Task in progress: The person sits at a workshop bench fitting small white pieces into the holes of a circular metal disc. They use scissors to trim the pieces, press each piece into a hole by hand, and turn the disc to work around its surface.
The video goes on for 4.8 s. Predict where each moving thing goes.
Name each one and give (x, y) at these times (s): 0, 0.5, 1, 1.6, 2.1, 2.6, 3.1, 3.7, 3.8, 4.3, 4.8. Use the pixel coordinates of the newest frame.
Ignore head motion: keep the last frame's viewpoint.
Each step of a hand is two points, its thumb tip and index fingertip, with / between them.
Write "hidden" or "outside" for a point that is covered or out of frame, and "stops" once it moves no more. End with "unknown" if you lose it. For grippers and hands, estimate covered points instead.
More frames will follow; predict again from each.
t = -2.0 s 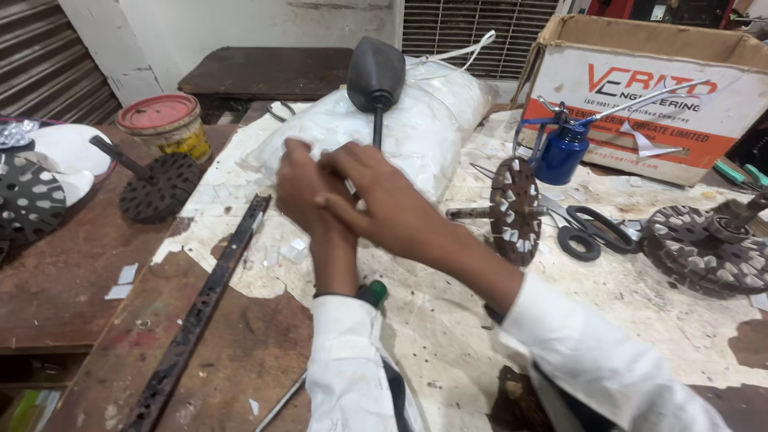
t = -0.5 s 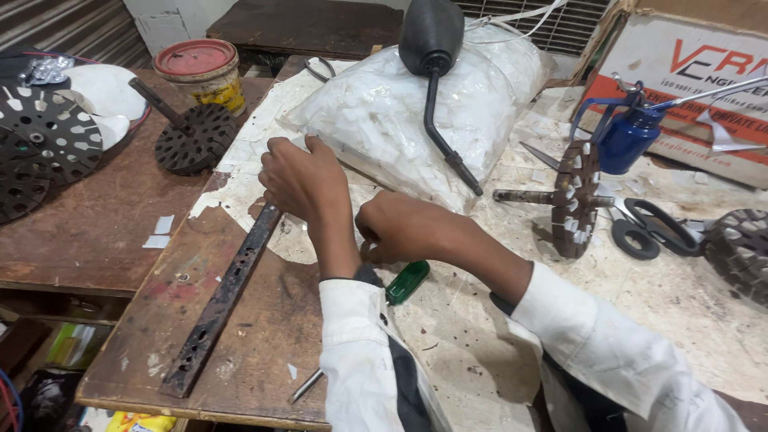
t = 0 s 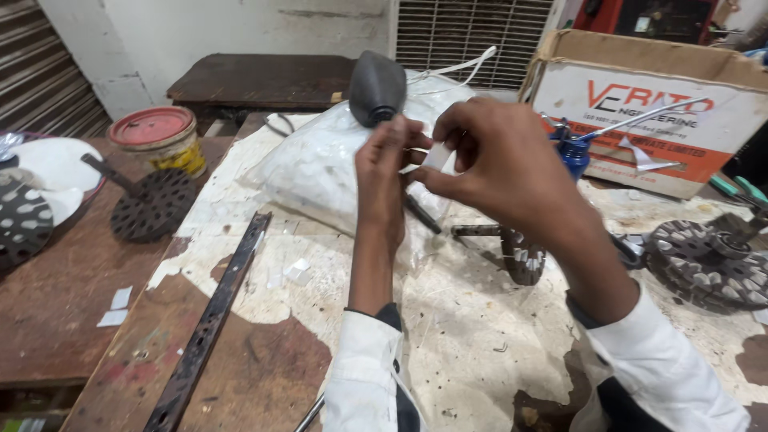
small white insert piece: (438, 156) (476, 169) (486, 175) (502, 183) (513, 189) (508, 180) (500, 183) (497, 193) (498, 192) (495, 191) (502, 191)
left hand: (402, 126)/(419, 134) (474, 161)/(475, 154) (480, 169)/(479, 164) (493, 181)/(493, 168) (492, 183)/(502, 197) (489, 185)/(505, 179) (480, 184)/(497, 180) (518, 192)/(486, 186) (518, 192)/(485, 189) stops
right hand: (429, 178)/(443, 147) (484, 184)/(482, 150) (493, 191)/(493, 163) (520, 170)/(521, 159) (520, 183)/(518, 181) (516, 176)/(517, 176) (506, 180)/(509, 178) (499, 233)/(483, 178) (500, 232)/(483, 180) (500, 230)/(481, 181) (523, 211)/(511, 184)

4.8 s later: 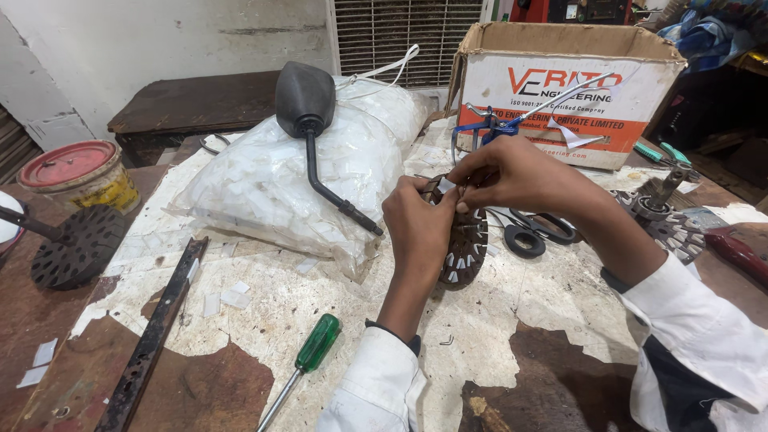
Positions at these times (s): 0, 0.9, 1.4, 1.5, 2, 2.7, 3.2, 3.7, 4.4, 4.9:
slotted metal disc with shaft, partly filled with white inserts: (457, 234) (455, 235) (466, 222) stops
small white insert piece: (445, 186) hidden hidden hidden (458, 168) hidden hidden hidden hidden hidden
left hand: (457, 188)/(429, 189) (448, 195)/(427, 189) (453, 179)/(437, 172) (461, 172)/(446, 167) (456, 177)/(444, 173) (460, 181)/(439, 176) (468, 190)/(443, 168) (463, 165)/(448, 176) (457, 168)/(448, 179) (434, 172)/(445, 181)
right hand: (466, 203)/(453, 178) (446, 189)/(446, 178) (449, 168)/(459, 167) (463, 163)/(467, 161) (458, 176)/(458, 160) (454, 172)/(450, 161) (456, 170)/(458, 155) (461, 209)/(449, 160) (457, 179)/(444, 156) (456, 169)/(441, 167)

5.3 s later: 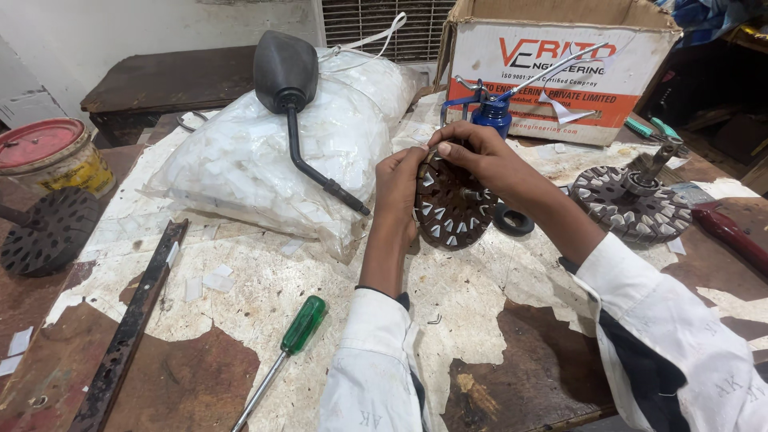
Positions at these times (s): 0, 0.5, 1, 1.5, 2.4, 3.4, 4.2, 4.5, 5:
slotted metal disc with shaft, partly filled with white inserts: (455, 196) (450, 199) (450, 197) (452, 197) (453, 197) (453, 199) (465, 197) (481, 191) (488, 197)
left hand: (423, 148)/(434, 157) (420, 148)/(427, 158) (420, 154)/(426, 156) (421, 152)/(427, 156) (421, 154)/(426, 157) (423, 159)/(427, 161) (441, 158)/(448, 157) (464, 153)/(467, 154) (473, 156)/(477, 165)
right hand: (440, 148)/(431, 147) (444, 152)/(427, 146) (442, 151)/(432, 148) (445, 147)/(433, 148) (444, 149)/(431, 150) (446, 147)/(429, 152) (469, 148)/(446, 151) (489, 140)/(463, 143) (500, 143)/(471, 148)

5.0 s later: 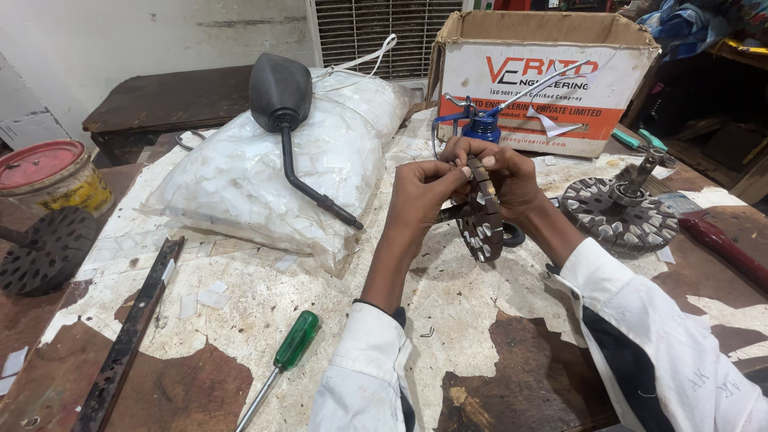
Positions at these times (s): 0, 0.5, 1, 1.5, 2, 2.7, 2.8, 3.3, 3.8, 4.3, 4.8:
slotted metal disc with shaft, partly filled with white inserts: (481, 210) (482, 211) (472, 213) (454, 213) (461, 211) (468, 212) (466, 213) (454, 217) (452, 216) (458, 217) (476, 216)
left hand: (465, 170)/(469, 179) (473, 177)/(469, 185) (452, 178)/(455, 182) (434, 178)/(441, 179) (444, 175)/(448, 182) (448, 172)/(449, 197) (449, 172)/(448, 196) (427, 176)/(432, 189) (424, 176)/(435, 183) (441, 175)/(446, 189) (457, 177)/(458, 184)
right hand: (490, 158)/(462, 163) (494, 160)/(467, 164) (478, 165)/(452, 167) (457, 168)/(433, 170) (465, 165)/(440, 168) (471, 168)/(444, 171) (468, 169)/(443, 172) (459, 174)/(428, 173) (451, 176)/(426, 173) (461, 175)/(437, 173) (482, 170)/(451, 171)

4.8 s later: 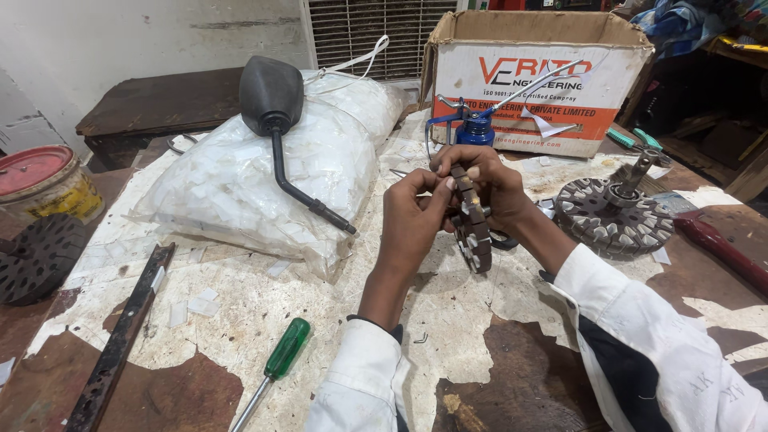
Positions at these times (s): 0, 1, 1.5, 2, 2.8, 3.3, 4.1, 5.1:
slotted metal disc with shaft, partly filled with white inserts: (470, 218) (471, 217) (442, 217) (441, 221) (431, 215) (435, 215) (435, 213) (506, 217)
left hand: (451, 180)/(453, 187) (453, 169)/(453, 189) (406, 161)/(420, 177) (426, 171)/(417, 168) (408, 170)/(397, 183) (414, 167)/(404, 171) (388, 177)/(408, 170) (521, 212)/(513, 182)
right hand: (476, 172)/(446, 174) (461, 154)/(446, 171) (435, 162)/(416, 162) (429, 168)/(417, 162) (418, 174)/(401, 161) (420, 170)/(406, 161) (418, 175)/(407, 160) (511, 114)/(509, 148)

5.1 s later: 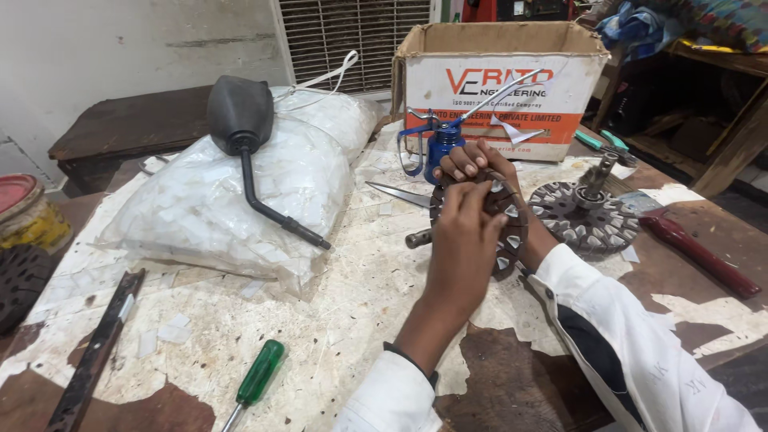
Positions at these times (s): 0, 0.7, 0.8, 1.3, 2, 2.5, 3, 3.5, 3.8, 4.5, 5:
slotted metal disc with shaft, partly filled with white inserts: (480, 223) (482, 223) (482, 222) (426, 214) (414, 220) (413, 218) (412, 221) (407, 224) (404, 225) (403, 225) (399, 228)
left hand: (494, 218)/(485, 189) (505, 228)/(497, 189) (505, 228)/(499, 190) (429, 182)/(411, 166) (395, 184)/(384, 195) (370, 177)/(394, 177) (376, 182)/(390, 178) (367, 191)/(383, 186) (367, 193)/(381, 186) (371, 186)/(382, 184) (369, 190)/(375, 183)
right hand: (478, 122)/(479, 156) (483, 121)/(487, 163) (481, 121)/(487, 161) (418, 143)/(410, 158) (400, 172)/(392, 169) (408, 177)/(410, 161) (401, 190)/(405, 176) (396, 201)/(395, 184) (394, 203)/(393, 186) (394, 204)/(394, 188) (390, 210)/(388, 194)

